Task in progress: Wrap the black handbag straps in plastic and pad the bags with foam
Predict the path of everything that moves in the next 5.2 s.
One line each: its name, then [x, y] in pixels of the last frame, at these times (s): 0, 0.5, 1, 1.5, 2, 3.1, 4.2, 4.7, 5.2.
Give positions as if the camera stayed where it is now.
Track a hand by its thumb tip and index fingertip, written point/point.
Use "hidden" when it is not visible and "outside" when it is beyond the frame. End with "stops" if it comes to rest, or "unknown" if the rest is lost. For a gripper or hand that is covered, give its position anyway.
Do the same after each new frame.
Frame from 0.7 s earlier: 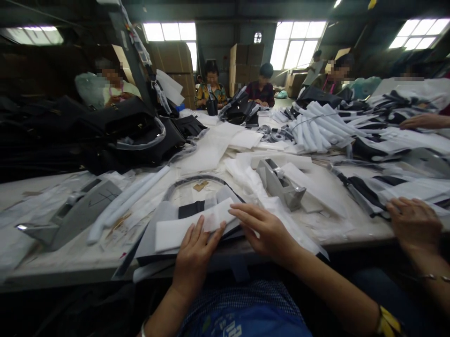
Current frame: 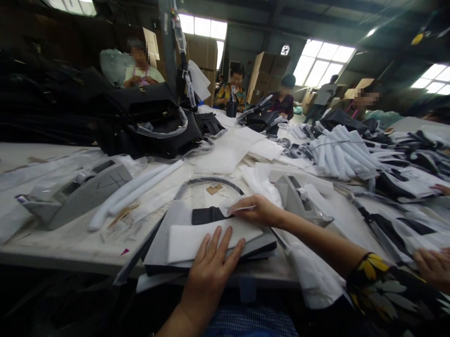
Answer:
translucent plastic wrapping strip: [239, 212] [249, 234] [247, 238] [249, 229] [233, 191] [243, 230] [240, 240] [242, 242] [250, 233]
left hand: [228, 258]/[244, 241] [230, 258]/[242, 241] [227, 256]/[241, 242] [226, 256]/[243, 241] [230, 259]/[244, 240] [225, 258]/[244, 241] [230, 260]/[249, 246] stops
right hand: [236, 213]/[228, 212] [254, 227]/[234, 226] [247, 219]/[235, 205] [233, 211]/[232, 210] [226, 183]/[225, 183] [253, 231]/[244, 233] [229, 223]/[223, 213] [228, 217]/[236, 218] [247, 219]/[242, 220]

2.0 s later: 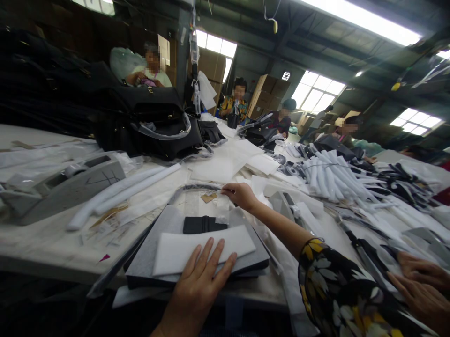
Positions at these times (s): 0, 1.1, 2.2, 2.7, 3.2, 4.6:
translucent plastic wrapping strip: [229, 201] [237, 244] [232, 255] [233, 257] [242, 248] [242, 251]
left hand: [221, 276]/[237, 256] [215, 275]/[236, 256] [221, 277]/[241, 263] stops
right hand: [222, 193]/[221, 193] [248, 247]/[238, 248] [222, 235]/[217, 224] [221, 229]/[229, 231] [241, 233]/[235, 234] [256, 333]/[244, 330]

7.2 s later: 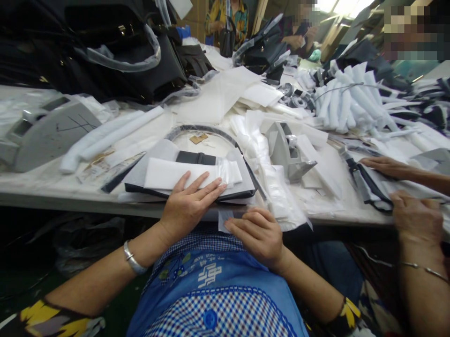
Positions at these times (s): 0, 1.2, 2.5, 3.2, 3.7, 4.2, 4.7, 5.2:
right hand: [236, 227]/[227, 226] [240, 185]/[236, 172] [234, 184]/[228, 168] [244, 187]/[239, 171] [241, 178]/[230, 161] [231, 184]/[223, 173] [217, 166]/[218, 158] [231, 169]/[227, 165]

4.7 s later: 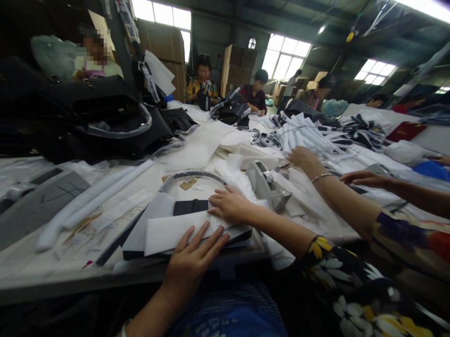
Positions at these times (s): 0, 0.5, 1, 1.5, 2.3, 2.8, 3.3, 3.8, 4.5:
translucent plastic wrapping strip: [221, 222] [222, 220] [219, 219] [219, 217] [226, 234] [221, 224] [222, 228] [225, 223] [225, 222]
left hand: [212, 250]/[228, 235] [210, 250]/[227, 237] [209, 252]/[227, 237] [212, 252]/[228, 236] [215, 254]/[227, 244] [213, 253]/[223, 245] [213, 252]/[226, 240] stops
right hand: [209, 211]/[209, 202] [223, 213]/[218, 209] [229, 275]/[217, 273] [238, 270]/[225, 268] [243, 256]/[223, 258] [225, 226]/[217, 229] [219, 222]/[223, 214] [265, 187]/[264, 185] [272, 173]/[275, 180]

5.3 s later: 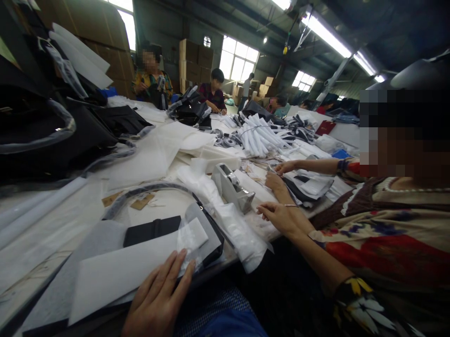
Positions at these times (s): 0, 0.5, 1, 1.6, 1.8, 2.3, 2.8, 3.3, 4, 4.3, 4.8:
black handbag stack with white foam padding: [141, 257] [141, 257] [141, 257] [141, 257] [141, 257] [141, 257] [141, 257] [146, 250] [155, 247] [153, 245] [133, 241]
translucent plastic wrapping strip: [190, 241] [190, 242] [191, 253] [190, 246] [190, 248] [190, 245] [189, 242] [190, 239] [192, 235] [185, 244] [172, 221]
piece of clear tape: [259, 213] [225, 249] [176, 257] [183, 250] [183, 248] [185, 246] [185, 246] hidden hidden hidden hidden
left hand: [169, 290]/[194, 264] [173, 289]/[194, 262] [179, 286]/[192, 261] [181, 287]/[194, 261] [183, 286]/[194, 261] [184, 285]/[195, 261] [183, 285]/[195, 260] [166, 300]/[183, 275] [119, 307]/[137, 270] [122, 310]/[134, 274] [129, 293]/[127, 261]
right hand: [256, 207]/[257, 212] [241, 248]/[229, 254] [188, 248]/[194, 247] [186, 246]/[187, 233] [182, 241]/[190, 218] [183, 223]/[182, 216] [180, 224]/[172, 217] [189, 281]/[177, 252] [193, 281]/[176, 270] [188, 294]/[186, 306] [180, 266]/[175, 266]

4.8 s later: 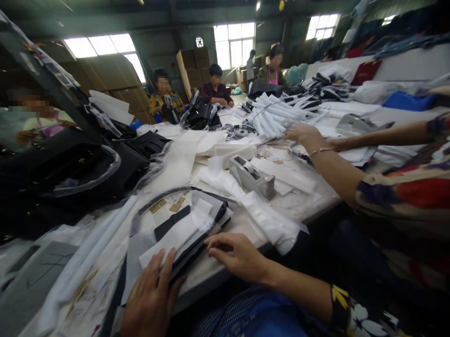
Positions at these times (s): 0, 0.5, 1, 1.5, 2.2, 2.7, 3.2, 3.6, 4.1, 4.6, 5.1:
black handbag stack with white foam padding: [176, 236] [176, 231] [175, 224] [162, 215] [156, 213] [163, 208] stops
translucent plastic wrapping strip: [202, 217] [205, 217] [203, 209] [188, 194] [185, 188] [190, 190] [190, 190] [190, 190] [190, 190] hidden hidden
bundle of white plastic strips: [260, 208] [256, 208] [256, 210] [254, 205] [263, 228] [264, 222] [274, 228] [270, 226] [267, 223] [262, 219] [275, 222]
long translucent plastic strip: hidden hidden hidden hidden hidden [245, 205] [249, 201] [248, 189] [227, 183] [204, 164] [158, 170]
left hand: [181, 275]/[172, 250] [163, 274]/[180, 246] [167, 266]/[178, 242] [161, 242]/[166, 219] [206, 215]/[199, 194] [246, 216]/[246, 208] [244, 201]/[246, 201] [249, 182]/[246, 192] [215, 160]/[214, 163] [176, 130]/[180, 134] [92, 123]/[96, 128]
right hand: [212, 251]/[208, 251] [256, 199]/[250, 193] [259, 219]/[256, 217] [260, 216]/[248, 198] [255, 209]/[251, 215] [260, 202]/[247, 212] [259, 208]/[253, 210] [256, 210]/[252, 210] [255, 211]/[253, 211] [254, 214]/[252, 212] [261, 212]/[254, 207]

